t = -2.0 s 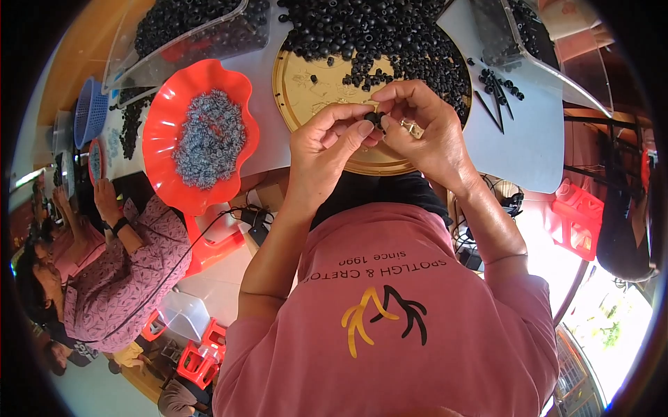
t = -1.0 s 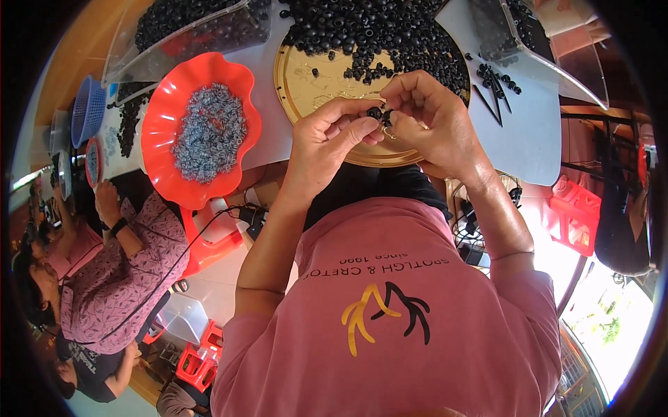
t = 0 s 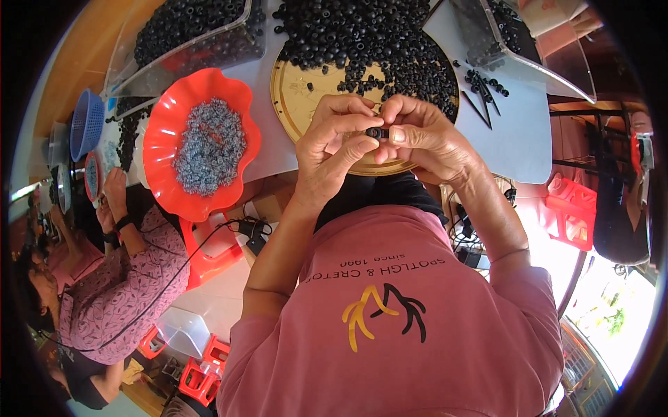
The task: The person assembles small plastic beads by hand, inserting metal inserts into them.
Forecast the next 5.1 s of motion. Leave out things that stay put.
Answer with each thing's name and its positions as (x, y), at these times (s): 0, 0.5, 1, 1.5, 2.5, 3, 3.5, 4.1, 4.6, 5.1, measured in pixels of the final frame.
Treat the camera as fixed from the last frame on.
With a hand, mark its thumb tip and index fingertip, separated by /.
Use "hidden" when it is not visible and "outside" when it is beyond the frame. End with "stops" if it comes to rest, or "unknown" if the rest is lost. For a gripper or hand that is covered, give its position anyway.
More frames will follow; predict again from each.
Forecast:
black plastic bead assembly: (378, 132) (377, 143) (493, 38) hidden hidden hidden hidden hidden hidden hidden
pile of black beads: (357, 34) (357, 34) (357, 34) (357, 34) (359, 30) (365, 15) (362, 13) (356, 8) (350, 21) (348, 15)
left hand: (377, 143)/(379, 122) (379, 148)/(382, 128) (379, 147)/(382, 121) (343, 137)/(349, 118) (345, 153)/(353, 141) (365, 149)/(375, 137) (366, 147)/(375, 135) stops
right hand: (394, 130)/(385, 118) (387, 144)/(370, 145) (499, 51)/(491, 31) (364, 57)/(356, 50) (437, 110)/(437, 77) (409, 113)/(434, 72) (407, 72)/(425, 42) (345, 89)/(361, 45) (394, 45)/(411, 23) (356, 62)/(365, 38)

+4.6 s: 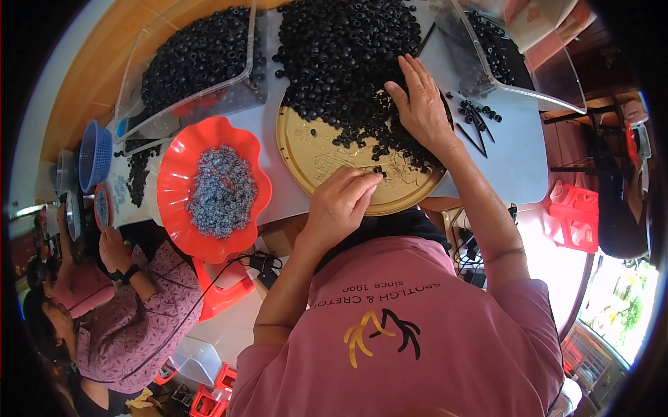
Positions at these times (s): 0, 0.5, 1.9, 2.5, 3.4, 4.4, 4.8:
pile of black beads: (347, 65) (344, 60) (346, 80) (335, 76) (336, 91) stops
handful of blue-grey inserts: hidden hidden hidden hidden (205, 184) (195, 169) (177, 183)
left hand: (370, 185)/(376, 176) (372, 186)/(377, 175) (370, 185)/(377, 175) (371, 184)/(377, 175) (213, 186)/(196, 169) (204, 167)/(201, 160) (173, 163)/(180, 155)
right hand: (389, 84)/(403, 60) (355, 106)/(361, 79) (375, 58)/(374, 43) (352, 96)/(344, 82) (398, 111)/(383, 101) (367, 172)/(350, 160) (375, 141)/(364, 126)

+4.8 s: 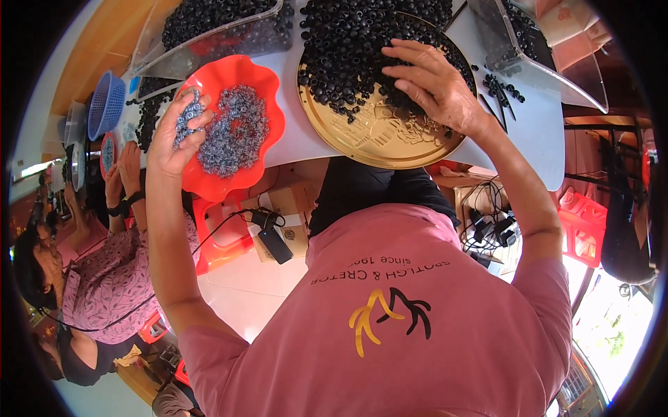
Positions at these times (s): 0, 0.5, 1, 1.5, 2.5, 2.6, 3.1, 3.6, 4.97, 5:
pile of black beads: (360, 44) (372, 55) stops
handful of blue-grey inserts: (189, 117) (387, 82) (424, 100) (414, 94) (399, 102) (396, 101) (426, 99) (433, 105) (391, 127) (391, 127)
left hand: (188, 96)/(196, 90) (393, 73)/(392, 63) (411, 105)/(423, 82) (351, 86)/(358, 76) unknown
right hand: (398, 93)/(387, 78) (429, 84)/(379, 89) (431, 72)/(407, 65) (424, 58)/(389, 61) (403, 67)/(375, 83) (399, 64)/(372, 80) (426, 67)/(402, 73) (440, 72)/(417, 72) (424, 84)/(408, 82) (432, 85)/(417, 81)

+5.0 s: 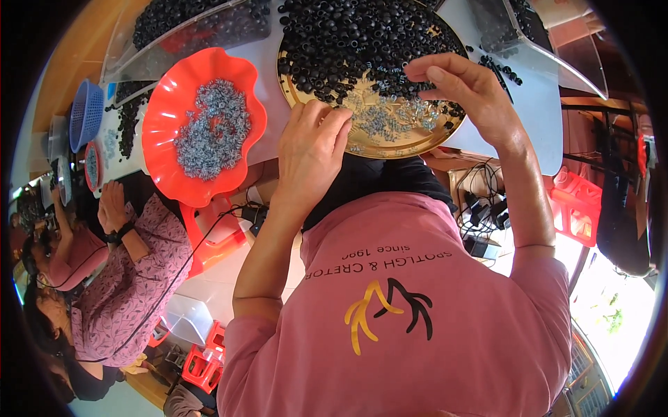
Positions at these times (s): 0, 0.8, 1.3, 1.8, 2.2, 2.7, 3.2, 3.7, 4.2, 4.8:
small blue-grey insert: hidden hidden hidden (397, 89) (393, 101) (383, 103) (372, 105) (366, 105) (356, 101) (352, 96)
left hand: (346, 123)/(345, 116) (355, 124)/(346, 115) (362, 114)/(354, 105) (390, 93)/(396, 76) (388, 106)/(392, 93) (365, 112)/(361, 105) (365, 111)/(370, 96) (357, 109)/(363, 98) (349, 107)/(352, 95) (345, 105)/(343, 95)
right hand: (434, 72)/(415, 66) (388, 89)/(389, 77) (393, 85)/(390, 76) (410, 87)/(396, 81) (404, 104)/(398, 82) (389, 114)/(384, 93) (384, 110)/(379, 87) (378, 107)/(373, 83) (366, 106)/(364, 94) (368, 109)/(366, 99)

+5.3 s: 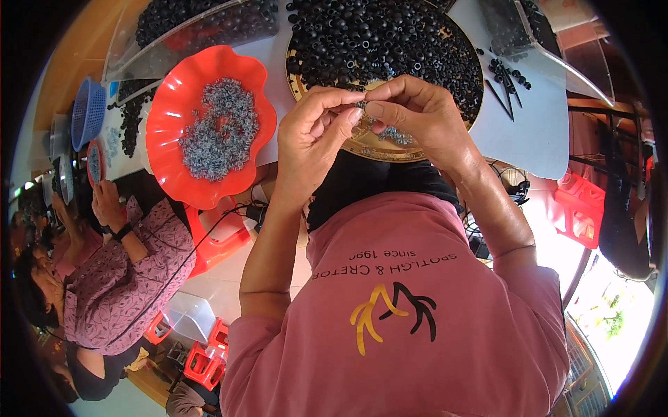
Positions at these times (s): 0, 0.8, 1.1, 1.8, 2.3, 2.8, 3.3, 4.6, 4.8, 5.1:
small blue-grey insert: (361, 105) (362, 105) (363, 104) (364, 104) (365, 112) (365, 106) (366, 104) (365, 98) (368, 99) (374, 99)
left hand: (354, 108)/(357, 92) (361, 110)/(360, 102) (358, 111)/(356, 109) (361, 112)/(360, 89) (352, 107)/(355, 106) (353, 113)/(357, 97) (354, 111)/(358, 98) (355, 91)/(362, 100) (359, 90)/(366, 96) (366, 107)/(369, 97)
right hand: (374, 105)/(370, 102) (384, 94)/(372, 98) (375, 103)/(372, 96) (382, 94)/(369, 94) (374, 117)/(373, 107) (382, 98)/(375, 98) (383, 101)/(373, 98) (377, 110)/(373, 99) (380, 107)/(374, 97) (383, 106)/(378, 86)

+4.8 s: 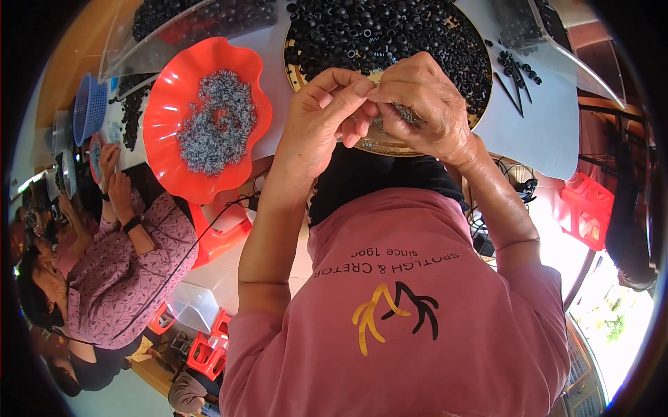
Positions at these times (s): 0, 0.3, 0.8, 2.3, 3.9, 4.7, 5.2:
small blue-grey insert: (371, 91) (377, 91) (381, 105) (352, 110) (393, 124) (396, 127) (391, 121)
left hand: (360, 82)/(368, 88) (368, 100)/(371, 89) (375, 116)/(374, 99) (351, 119)/(349, 105) (381, 126)/(385, 115) (393, 125)/(391, 124) (385, 122)/(385, 110)
right hand: (384, 99)/(376, 90) (386, 99)/(381, 78) (398, 99)/(384, 91) (477, 100)/(474, 87) (405, 126)/(389, 102) (400, 133)/(394, 102) (400, 109)/(390, 83)

